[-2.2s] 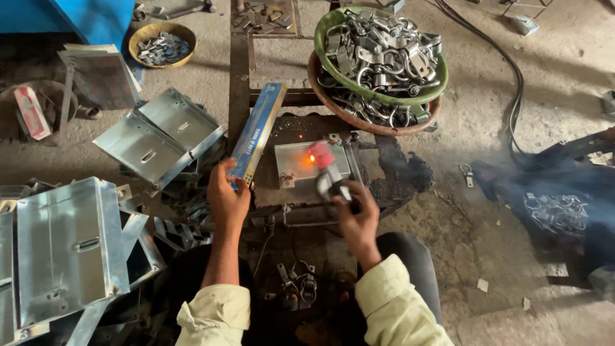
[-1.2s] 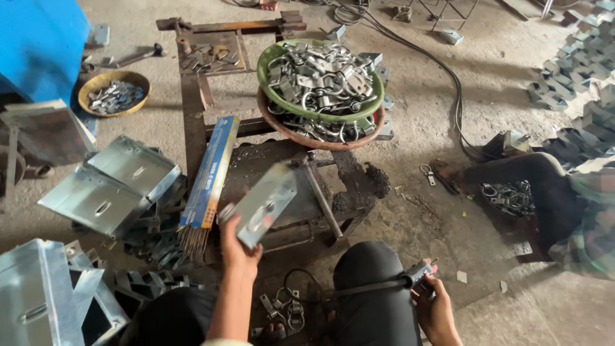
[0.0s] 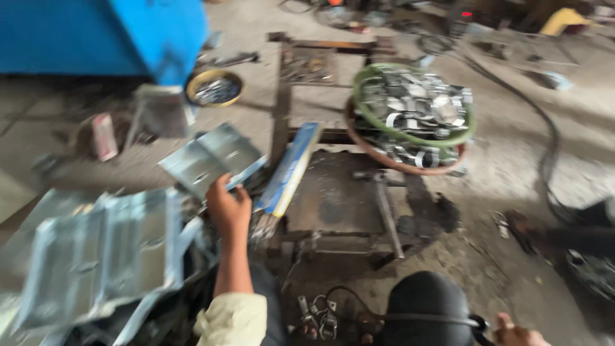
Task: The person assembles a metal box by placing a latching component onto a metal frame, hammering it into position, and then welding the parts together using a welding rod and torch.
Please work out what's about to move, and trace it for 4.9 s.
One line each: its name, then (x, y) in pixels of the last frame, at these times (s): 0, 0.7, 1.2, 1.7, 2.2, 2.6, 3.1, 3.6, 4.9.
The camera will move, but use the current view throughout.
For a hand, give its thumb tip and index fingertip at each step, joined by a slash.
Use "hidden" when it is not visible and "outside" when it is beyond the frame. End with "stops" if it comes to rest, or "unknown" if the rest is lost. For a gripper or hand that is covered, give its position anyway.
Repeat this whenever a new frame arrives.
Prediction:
small galvanized metal box: (195, 171) (171, 175) (229, 162) (325, 194) (325, 198) (316, 202) (327, 202) (327, 225) (325, 234)
left hand: (238, 185)/(227, 174) (201, 193)/(197, 187) (252, 205)/(253, 203) (322, 238)/(326, 236) (290, 210)/(294, 202) (314, 233)/(322, 216) (331, 249)/(336, 233) (333, 265)/(330, 268) (304, 212)/(306, 213)
right hand: (489, 306)/(498, 305) (312, 239)/(311, 231) (332, 216)/(329, 213) (344, 220)/(346, 203) (336, 216)/(339, 215) (339, 233)/(332, 207) (389, 172)/(386, 165) (418, 122)/(428, 117) (331, 229)/(334, 221)

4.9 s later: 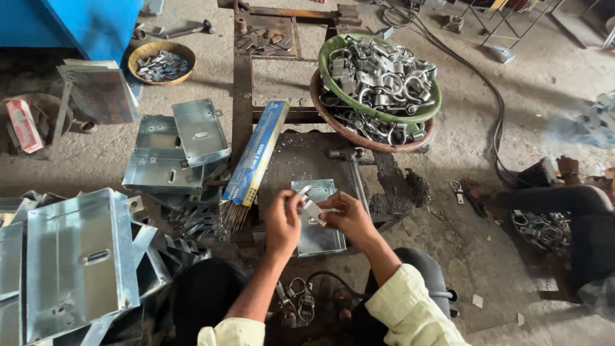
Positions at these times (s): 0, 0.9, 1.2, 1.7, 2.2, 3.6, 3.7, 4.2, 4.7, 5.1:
small galvanized metal box: (318, 219) (319, 214) (318, 213) (320, 213) (321, 213) (324, 213) (323, 213) (322, 216) (328, 191) (309, 178)
metal ring latch: (310, 206) (323, 217) (320, 216) (327, 216) (327, 217) (327, 214) (327, 214) (324, 225) hidden hidden
metal-handled hammer: (357, 181) (357, 181) (362, 186) (380, 207) hidden hidden (345, 229) (358, 218) (383, 234) (372, 218)
left hand: (298, 198)/(300, 199) (319, 244)/(324, 240) (333, 249)/(326, 233) (337, 253)/(330, 231) (337, 255)/(331, 237) (342, 253)/(336, 229) (340, 257)/(333, 239) (340, 255)/(331, 247) (324, 181)/(315, 189) (313, 145)/(301, 158)
right hand: (324, 214)/(326, 206) (358, 193)/(355, 187) (357, 218)/(370, 206) (372, 249)/(376, 220) (516, 291)/(500, 287) (384, 256)/(390, 229) (365, 258)/(362, 232) (373, 249)/(374, 218) (380, 261)/(392, 232) (368, 252)/(382, 228)

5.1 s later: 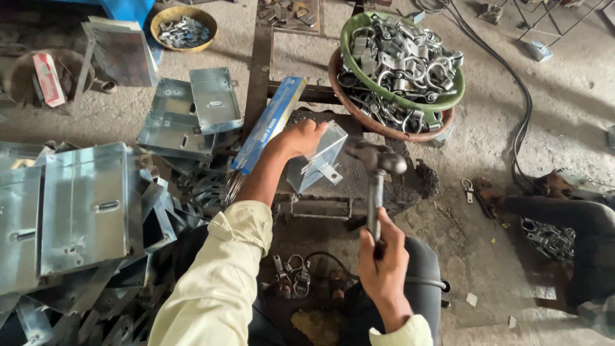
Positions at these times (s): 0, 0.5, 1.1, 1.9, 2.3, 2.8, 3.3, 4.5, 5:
metal-handled hammer: (375, 199) (383, 193) (366, 179) (368, 187) (378, 203) (355, 165) stops
left hand: (326, 124)/(313, 136) (326, 123)/(314, 139) (326, 121)/(314, 131) (325, 130)/(318, 136) (300, 118)/(305, 133) (299, 177)/(290, 180) (310, 142)/(311, 133) (305, 149)/(308, 143) (305, 149)/(309, 143)
right hand: (366, 234)/(383, 213) (368, 222)/(384, 221) (367, 210)/(374, 195) (363, 221)/(373, 207) (368, 218)/(384, 204) (387, 185)/(391, 169) (435, 290)/(438, 294) (324, 197)/(338, 178) (312, 191)/(331, 177)

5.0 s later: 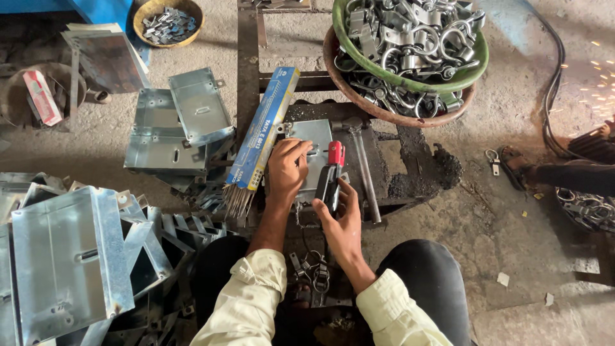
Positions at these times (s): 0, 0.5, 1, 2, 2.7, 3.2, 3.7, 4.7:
red and black welding electrode holder: (331, 178) (327, 177) (326, 176) (324, 175) (323, 181) (371, 175) (364, 174) (504, 256)
left hand: (305, 149)/(309, 141) (305, 151)/(310, 142) (305, 151)/(309, 142) (303, 149)/(309, 138) (301, 153)/(307, 139) (303, 148)/(306, 143) (305, 147)/(305, 139) (347, 187)/(286, 179)
right hand: (316, 201)/(338, 179) (312, 199)/(335, 173) (311, 199)/(336, 173) (311, 197)/(334, 170) (313, 195)/(333, 171) (366, 194)/(378, 171) (362, 193)/(360, 177) (523, 269)/(490, 242)

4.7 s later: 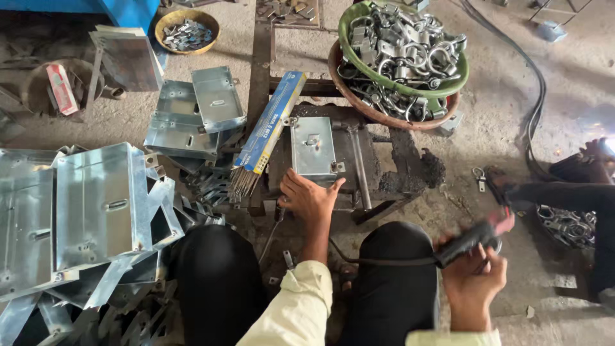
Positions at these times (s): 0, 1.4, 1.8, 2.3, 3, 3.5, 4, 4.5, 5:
red and black welding electrode holder: (474, 238) hidden hidden hidden (462, 284) (477, 214) (341, 173) (330, 169) (329, 170)
small galvanized metal box: (313, 147) (348, 192) (345, 193) (333, 183) (325, 159) stops
metal ring latch: hidden (348, 178) (348, 182) (328, 194) hidden hidden hidden hidden hidden
welding rod: hidden hidden hidden hidden hidden hidden hidden (241, 191) (245, 203)
left hand: (342, 180)/(289, 169) (294, 218)/(347, 211) (296, 218)/(347, 214) (297, 218)/(341, 204) (296, 188)/(286, 135) (250, 195)/(240, 191) (242, 194)/(240, 193) (233, 211)/(232, 212) (235, 234)/(235, 235)
right hand: (489, 248)/(463, 227) (355, 162)/(366, 138) (355, 165)/(366, 147) (334, 232)/(341, 212) (468, 278)/(438, 286) (501, 224)/(479, 204) (332, 198)/(348, 177) (320, 189)/(337, 172) (321, 190)/(337, 174)

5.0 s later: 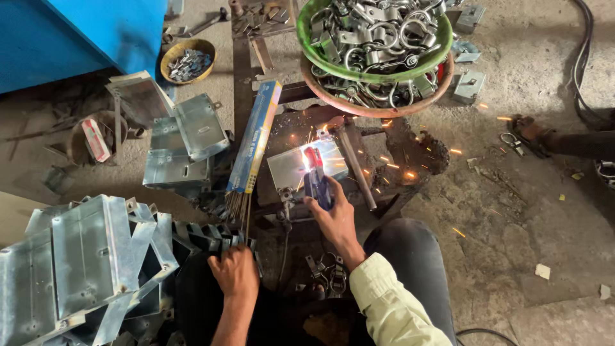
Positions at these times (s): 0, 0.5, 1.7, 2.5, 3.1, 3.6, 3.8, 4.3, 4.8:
red and black welding electrode holder: (316, 177) hidden (396, 160) (433, 145) (377, 206) stops
welding rod: (247, 223) (251, 223) (249, 275) (301, 263) (284, 195) (278, 199) (274, 202) (266, 206) (267, 207)
left hand: (242, 255)/(242, 256) (251, 262)/(248, 260) (246, 318)/(240, 321) (311, 290)/(325, 275) (298, 195)/(292, 182) (300, 198)/(292, 184) stops
right hand: (308, 200)/(327, 178) (318, 196)/(331, 173) (411, 172)/(415, 167) (406, 163)/(421, 152) (373, 234)/(359, 216) (376, 237)/(356, 219) (376, 238)/(357, 221) (369, 234)/(363, 222) (369, 234)/(362, 222)

